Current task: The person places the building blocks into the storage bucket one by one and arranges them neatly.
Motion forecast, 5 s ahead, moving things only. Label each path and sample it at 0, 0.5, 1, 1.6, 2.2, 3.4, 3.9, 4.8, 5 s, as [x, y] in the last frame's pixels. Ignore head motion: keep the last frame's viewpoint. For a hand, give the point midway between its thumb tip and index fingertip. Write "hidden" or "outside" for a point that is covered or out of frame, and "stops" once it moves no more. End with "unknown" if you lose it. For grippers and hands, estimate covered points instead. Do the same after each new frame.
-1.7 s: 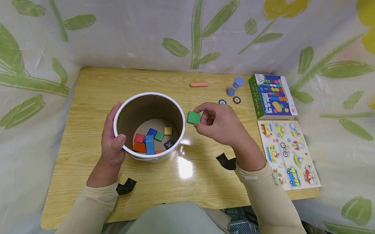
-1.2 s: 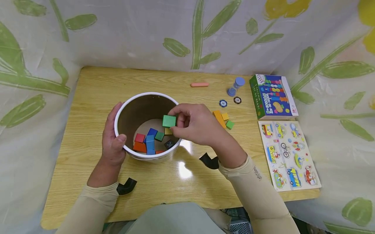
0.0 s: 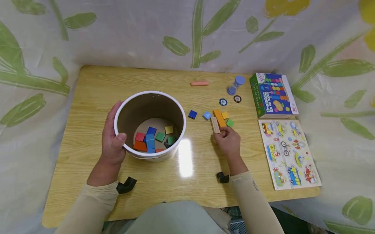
long natural wood block: [215, 125] [212, 126] [213, 113] [180, 110] [160, 129] stops
light green square block: [230, 123] [230, 123] hidden hidden hidden [229, 122] [229, 120] [177, 115] [149, 122]
right hand: [212, 132] [213, 131] [216, 118] [188, 114] [204, 107] [224, 124] [224, 121] [176, 117] [171, 117]

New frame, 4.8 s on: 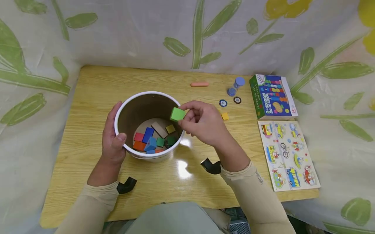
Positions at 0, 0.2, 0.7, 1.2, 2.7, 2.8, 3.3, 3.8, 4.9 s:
light green square block: [178, 115] [149, 122] stops
long orange block: [220, 117] [220, 117] [220, 117] [219, 118] [221, 110] [219, 107] [175, 107] [151, 132] [151, 132]
right hand: [176, 117] [172, 117] [218, 116] [216, 125] [220, 116] [219, 113] [184, 115] [203, 104] [202, 118]

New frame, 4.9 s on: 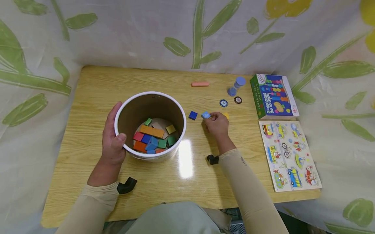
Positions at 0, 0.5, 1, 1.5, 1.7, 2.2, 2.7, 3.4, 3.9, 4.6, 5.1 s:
light blue square block: [206, 115] [206, 115] [204, 104] [176, 111] [167, 118] [168, 136] stops
dark blue square block: [193, 115] [193, 115] [193, 115] [193, 115] [193, 115] [193, 115] [193, 115] [193, 115] [199, 108] [189, 105] [150, 148]
right hand: [203, 118] [203, 116] [201, 107] [175, 115] [170, 116] [196, 108] [191, 116] [191, 117] [197, 110] [186, 107] [190, 107]

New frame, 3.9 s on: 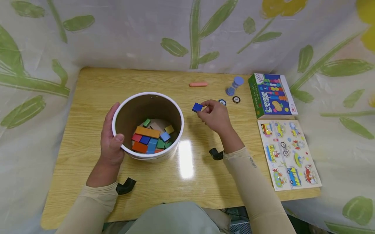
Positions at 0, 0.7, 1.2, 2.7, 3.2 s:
dark blue square block: [197, 108] [187, 105] [148, 149] stops
yellow square block: hidden hidden hidden [216, 106] [189, 108]
right hand: [194, 110] [183, 107] [187, 107] [211, 107] [186, 112]

